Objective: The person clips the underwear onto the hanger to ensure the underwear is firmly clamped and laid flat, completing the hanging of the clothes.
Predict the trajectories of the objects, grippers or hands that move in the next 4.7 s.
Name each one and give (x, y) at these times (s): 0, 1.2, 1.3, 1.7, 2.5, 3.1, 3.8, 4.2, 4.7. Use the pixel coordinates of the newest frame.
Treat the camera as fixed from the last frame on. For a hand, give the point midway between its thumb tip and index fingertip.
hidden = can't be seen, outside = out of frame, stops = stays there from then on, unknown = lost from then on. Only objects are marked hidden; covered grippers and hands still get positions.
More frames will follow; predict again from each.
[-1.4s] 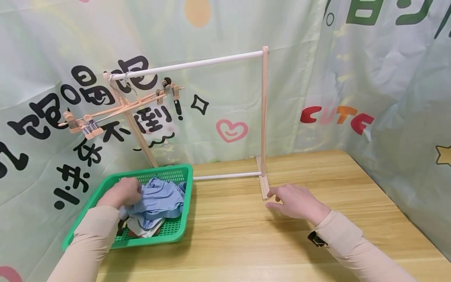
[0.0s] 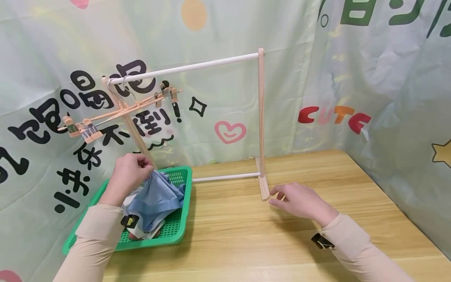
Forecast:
light blue boxer briefs: (156, 200) (188, 160) (194, 156) (227, 153) (255, 204) (253, 202) (263, 199) stops
left hand: (151, 169) (184, 114) (190, 109) (212, 96) (230, 205) (228, 221) (227, 190) (237, 207) (231, 208)
right hand: (274, 201) (273, 198) (273, 197) (279, 192) (285, 205) (292, 206) (304, 191) (306, 208) (309, 214)

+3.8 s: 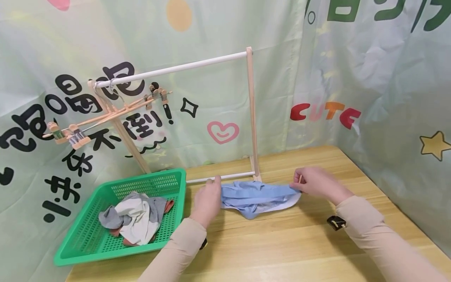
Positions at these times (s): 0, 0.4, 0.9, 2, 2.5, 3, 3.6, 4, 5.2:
light blue boxer briefs: (256, 198) (256, 199) (256, 198) (256, 195) (254, 180) (255, 180) (267, 190) (268, 221) (270, 224)
left hand: (221, 190) (232, 207) (226, 208) (209, 192) (199, 177) (194, 170) (192, 168) (215, 183) (238, 224)
right hand: (298, 188) (300, 205) (303, 211) (313, 190) (316, 168) (319, 154) (340, 153) (310, 168) (313, 225)

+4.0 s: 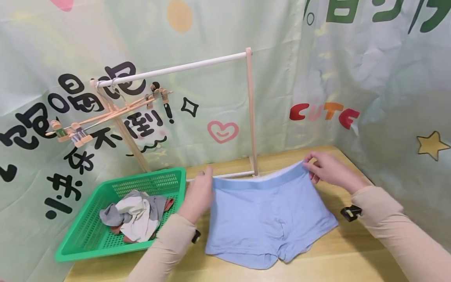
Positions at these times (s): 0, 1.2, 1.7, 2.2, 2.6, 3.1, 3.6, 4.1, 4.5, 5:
light blue boxer briefs: (266, 219) (269, 222) (266, 225) (262, 231) (261, 231) (263, 233) (264, 233) (264, 233) (259, 234) (259, 234)
left hand: (214, 182) (237, 222) (233, 233) (231, 235) (235, 231) (235, 234) (237, 232) (236, 231) (216, 201) (164, 160)
right hand: (308, 167) (311, 224) (307, 228) (304, 230) (294, 221) (299, 225) (296, 216) (294, 213) (282, 199) (264, 185)

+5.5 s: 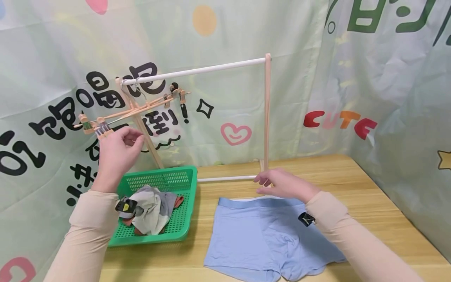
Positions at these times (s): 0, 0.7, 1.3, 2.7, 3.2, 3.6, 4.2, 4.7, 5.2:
peach clip hanger: (141, 110) (141, 109) (141, 109) (144, 109) (153, 113) (156, 109) (164, 102) (171, 105) (189, 116)
left hand: (144, 135) (117, 118) (123, 120) (137, 121) (150, 119) (152, 115) (160, 109) (167, 114) (180, 128)
right hand: (259, 189) (252, 207) (251, 213) (254, 216) (255, 216) (255, 217) (259, 216) (265, 215) (267, 215)

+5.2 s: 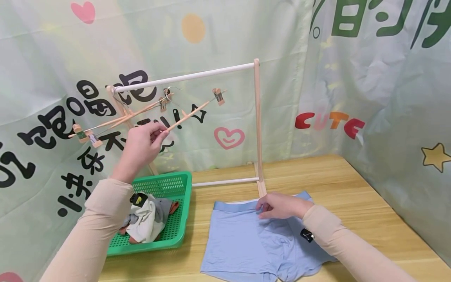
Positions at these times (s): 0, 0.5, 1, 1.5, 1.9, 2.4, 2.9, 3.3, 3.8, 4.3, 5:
peach clip hanger: (180, 121) (213, 146) (240, 166) (253, 179) (255, 186) (257, 194) (258, 198) stops
left hand: (171, 134) (198, 156) (225, 173) (239, 185) (243, 191) (245, 199) (244, 202) (244, 202) (243, 200) (223, 197) (217, 209)
right hand: (262, 217) (268, 217) (274, 220) (276, 224) (277, 224) (277, 224) (276, 224) (276, 223) (272, 222) (252, 209) (225, 201)

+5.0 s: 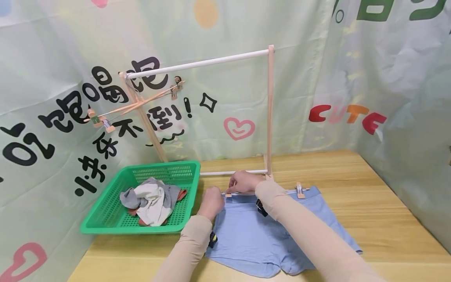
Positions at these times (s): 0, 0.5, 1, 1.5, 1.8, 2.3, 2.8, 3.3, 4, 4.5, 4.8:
right hand: (232, 193) (232, 192) (229, 186) (230, 189) (230, 190) (229, 183) (228, 181) (228, 182) (228, 182) (227, 185) (226, 186)

